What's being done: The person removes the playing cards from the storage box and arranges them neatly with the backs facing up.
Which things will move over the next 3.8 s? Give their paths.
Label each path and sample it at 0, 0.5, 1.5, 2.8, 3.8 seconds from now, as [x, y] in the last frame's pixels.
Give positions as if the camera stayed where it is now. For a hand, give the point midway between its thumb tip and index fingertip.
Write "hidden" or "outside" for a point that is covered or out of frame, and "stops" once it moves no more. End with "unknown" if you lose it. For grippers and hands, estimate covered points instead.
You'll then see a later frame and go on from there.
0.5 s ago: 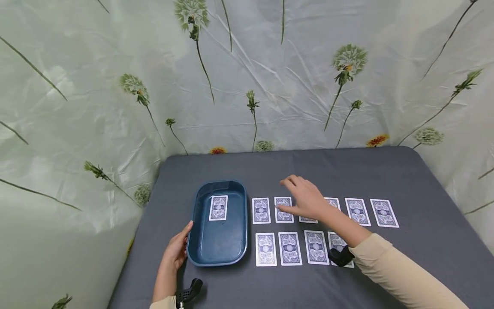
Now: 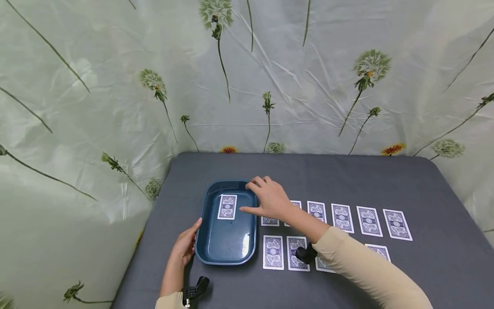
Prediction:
blue-backed playing card: [227, 207] [227, 207] [224, 211] [252, 206] [380, 226]
right hand: [241, 200] [218, 204] [220, 211] [246, 207] [375, 229]

